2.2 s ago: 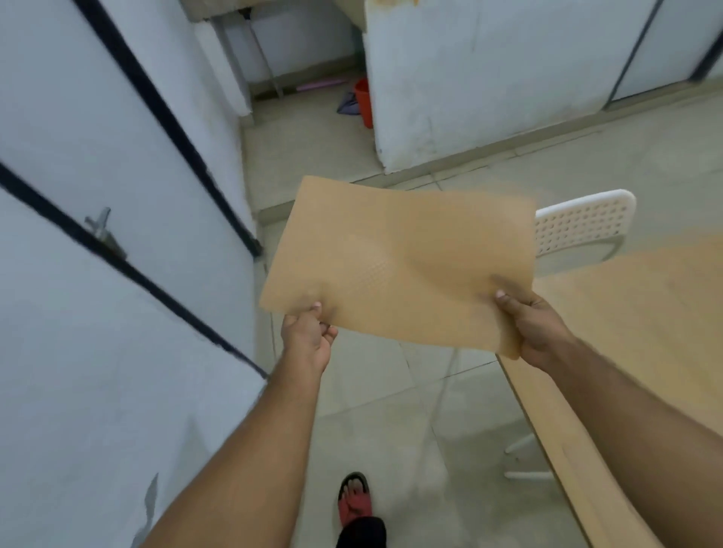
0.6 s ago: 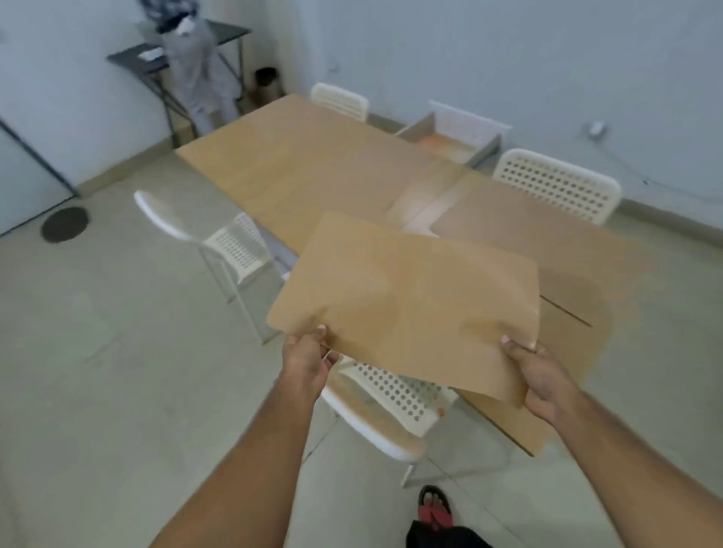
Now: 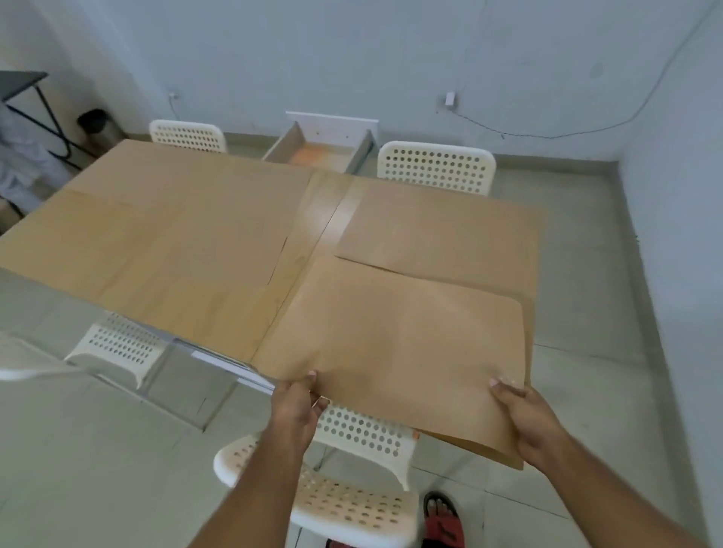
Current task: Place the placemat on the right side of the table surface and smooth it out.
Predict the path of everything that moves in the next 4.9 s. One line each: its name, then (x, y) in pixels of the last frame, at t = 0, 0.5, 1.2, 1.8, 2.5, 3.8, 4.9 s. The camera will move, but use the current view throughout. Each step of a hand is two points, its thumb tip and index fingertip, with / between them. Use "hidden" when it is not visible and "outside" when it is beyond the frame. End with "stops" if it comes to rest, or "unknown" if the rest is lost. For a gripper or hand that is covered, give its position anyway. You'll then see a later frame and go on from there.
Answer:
tan placemat: (401, 350) (408, 347) (405, 344) (415, 355) stops
left hand: (317, 377)/(313, 369) (312, 374)/(311, 375) (381, 376)/(384, 361) (372, 348)/(371, 318) (377, 355)/(373, 318) (411, 306)/(398, 277) (366, 325)/(359, 296)
right hand: (489, 383)/(484, 382) (481, 384)/(505, 376) (402, 374)/(420, 347) (378, 358)/(399, 331) (447, 382)/(487, 362) (455, 330)/(491, 317) (395, 320)/(411, 295)

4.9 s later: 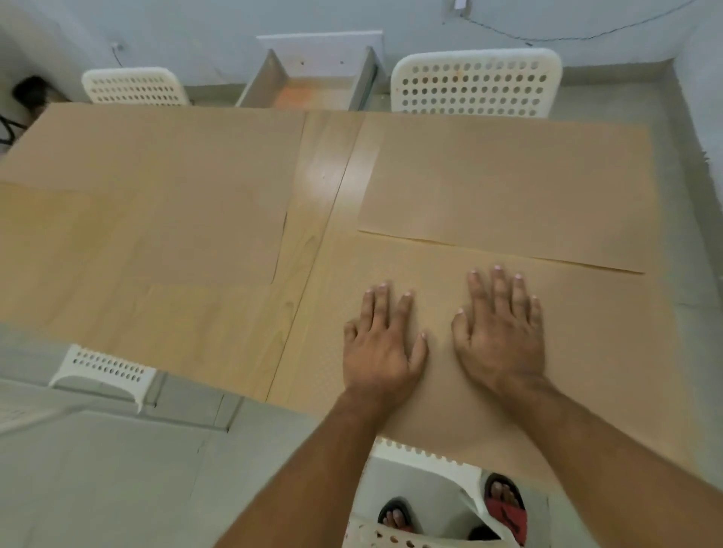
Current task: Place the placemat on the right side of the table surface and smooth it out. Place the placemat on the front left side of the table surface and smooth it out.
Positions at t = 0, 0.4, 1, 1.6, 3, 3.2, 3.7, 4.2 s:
tan placemat: (220, 198) (220, 198) (220, 198) (220, 198) (212, 195) (213, 195) (194, 185) (178, 188)
left hand: (423, 332)/(405, 289) (402, 342)/(397, 305) (373, 384)/(351, 334) (269, 385)/(257, 343) (160, 240)/(141, 237) (168, 237)/(150, 238) (157, 243)/(156, 248) (111, 203)/(139, 221)
right hand: (462, 318)/(478, 277) (412, 334)/(422, 295) (408, 333)/(422, 294) (291, 360)/(306, 314) (237, 241)/(274, 247) (231, 241)/(269, 241) (158, 234)/(190, 239) (152, 218)/(170, 212)

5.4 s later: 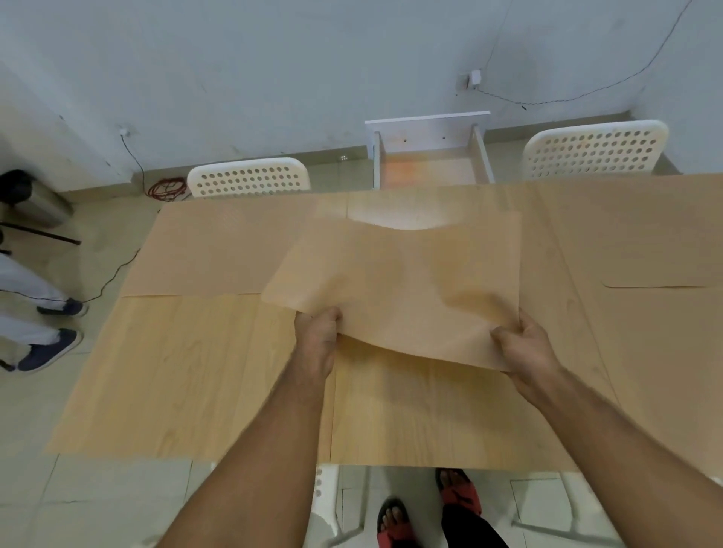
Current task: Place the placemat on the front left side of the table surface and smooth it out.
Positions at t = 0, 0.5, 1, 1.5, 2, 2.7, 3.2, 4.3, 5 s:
tan placemat: (407, 285) (321, 324) (196, 390) (156, 396) (181, 380) (174, 377) (182, 371) stops
left hand: (341, 318)/(336, 302) (224, 364)/(226, 360) (78, 447)/(68, 440) (53, 441)/(58, 428) (81, 442)/(85, 433) (70, 454)/(51, 457) (125, 400)/(133, 375) (147, 388)/(142, 357) (189, 333)/(189, 305)
right hand: (493, 330)/(493, 305) (405, 364)/(402, 334) (294, 411)/(296, 381) (238, 432)/(237, 404) (253, 410)/(286, 383) (231, 434)/(252, 401) (129, 412)/(144, 375) (186, 387)/(223, 348) (222, 326)/(252, 298)

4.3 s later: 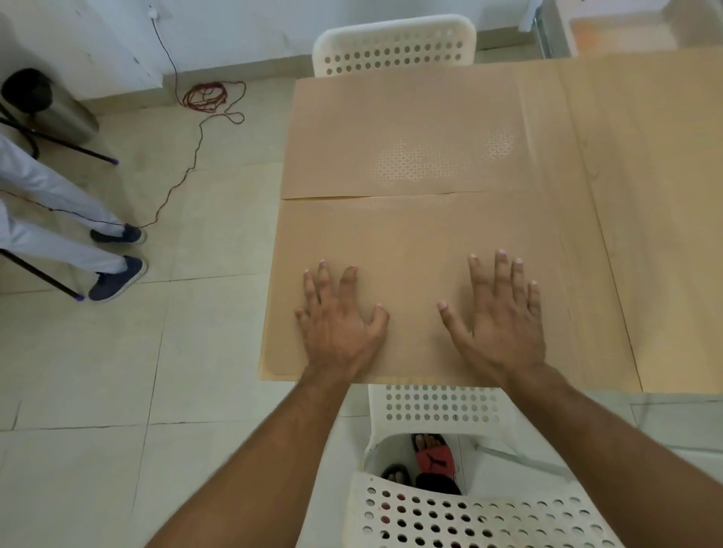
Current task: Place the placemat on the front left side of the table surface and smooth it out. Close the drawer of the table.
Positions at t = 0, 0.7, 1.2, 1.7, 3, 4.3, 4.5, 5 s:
left hand: (378, 305)/(352, 268) (402, 240)/(390, 206) (405, 239)/(390, 207) (392, 228)/(386, 206) (320, 312)/(296, 278) (278, 303)/(267, 278) (219, 274)/(215, 246) (106, 165)/(113, 133)
right hand: (447, 301)/(479, 255) (450, 230)/(473, 196) (490, 316)/(527, 280) (396, 225)/(391, 197) (347, 292)/(355, 255) (299, 310)/(315, 268) (252, 277)/(284, 233) (153, 176)/(199, 135)

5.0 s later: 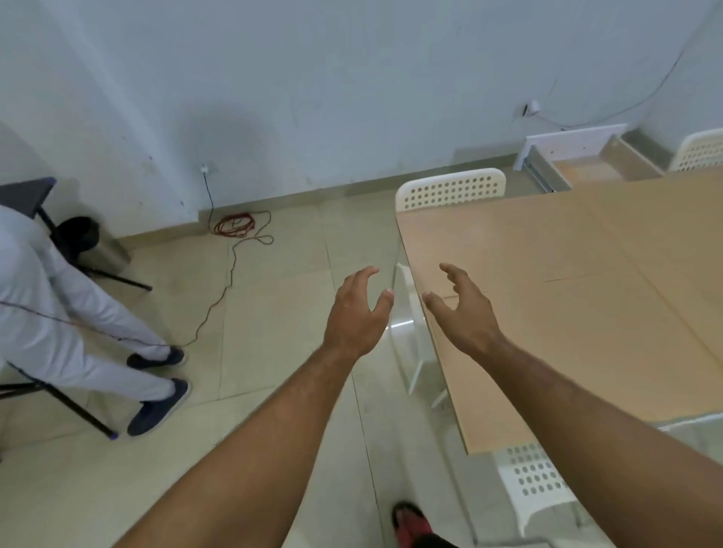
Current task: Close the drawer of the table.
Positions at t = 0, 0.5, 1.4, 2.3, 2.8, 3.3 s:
white table drawer: (587, 162) (587, 162) (587, 162) (587, 162) (595, 157) (606, 176)
left hand: (388, 289)/(376, 267) (363, 162)/(356, 150) (415, 54)/(420, 49) (581, 77)/(587, 83) (604, 114)/(592, 128) (632, 134)/(619, 145)
right hand: (428, 292)/(443, 263) (384, 168)/(399, 155) (431, 62)/(448, 63) (564, 84)/(569, 100) (579, 120)/(565, 130) (590, 145)/(586, 151)

